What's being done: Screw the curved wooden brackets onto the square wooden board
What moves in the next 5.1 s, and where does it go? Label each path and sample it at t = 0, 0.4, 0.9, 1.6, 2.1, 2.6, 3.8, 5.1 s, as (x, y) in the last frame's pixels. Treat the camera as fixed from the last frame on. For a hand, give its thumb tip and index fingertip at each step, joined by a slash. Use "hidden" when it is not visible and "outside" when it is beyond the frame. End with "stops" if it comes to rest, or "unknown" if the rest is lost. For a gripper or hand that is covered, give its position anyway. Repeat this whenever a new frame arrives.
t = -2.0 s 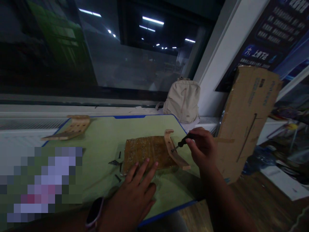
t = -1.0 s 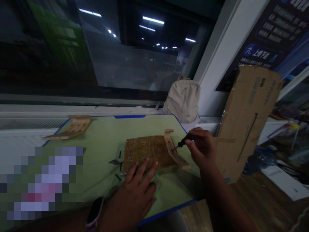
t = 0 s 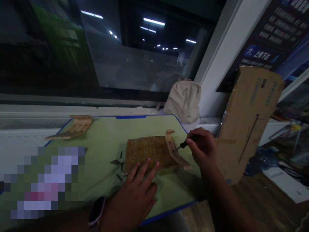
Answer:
right hand: (186, 139)/(190, 133) (188, 139)/(194, 127) (189, 138)/(193, 130) (186, 140)/(192, 133) (185, 141)/(191, 131) (186, 139)/(191, 131) (187, 141)/(187, 135) (187, 138)/(186, 130)

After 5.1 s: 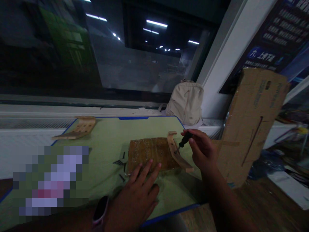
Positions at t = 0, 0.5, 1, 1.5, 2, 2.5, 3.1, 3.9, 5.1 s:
black-handled screwdriver: (183, 142) (185, 143) (186, 143) (184, 144) (185, 144) (184, 144) (184, 144) (188, 147) (187, 145)
left hand: (159, 202)/(155, 192) (160, 202)/(154, 189) (158, 203)/(153, 189) (160, 200)/(152, 189) (154, 179)/(157, 166) (159, 183)/(157, 177) (161, 199)/(150, 189) (159, 201)/(151, 189) (157, 203)/(154, 190)
right hand: (189, 140)/(188, 132) (192, 142)/(188, 128) (194, 140)/(190, 130) (191, 142)/(186, 134) (190, 142)/(188, 135) (190, 140)/(189, 137) (188, 141)/(185, 133) (185, 144)/(188, 134) (187, 141)/(194, 133)

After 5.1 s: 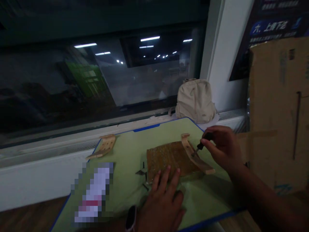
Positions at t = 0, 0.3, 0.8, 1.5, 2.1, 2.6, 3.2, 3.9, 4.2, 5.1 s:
right hand: (201, 140)/(206, 131) (201, 141)/(197, 131) (203, 138)/(198, 128) (203, 141)/(197, 126) (201, 140)/(199, 129) (204, 138)/(198, 131) (204, 141)/(200, 133) (209, 135)/(203, 132) (206, 134)/(208, 131) (205, 137)/(206, 132)

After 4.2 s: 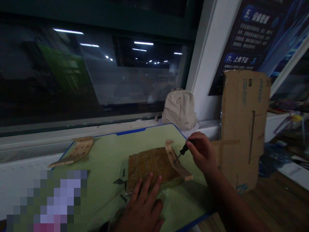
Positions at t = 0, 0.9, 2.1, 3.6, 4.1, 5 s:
right hand: (187, 142)/(190, 139) (186, 145)/(188, 141) (184, 152)/(182, 142) (185, 147)/(185, 136) (182, 151)/(188, 142) (184, 146)/(184, 139)

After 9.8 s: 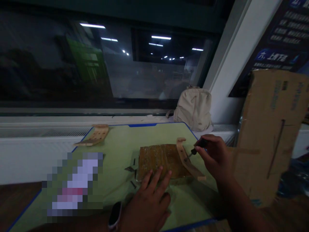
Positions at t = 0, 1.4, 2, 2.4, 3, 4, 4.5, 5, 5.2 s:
right hand: (196, 147)/(201, 138) (202, 147)/(204, 143) (206, 147)/(204, 143) (203, 148)/(205, 144) (205, 144)/(201, 139) (202, 144)/(200, 139) (199, 145)/(199, 137) (201, 146)/(198, 138) (199, 147)/(202, 139)

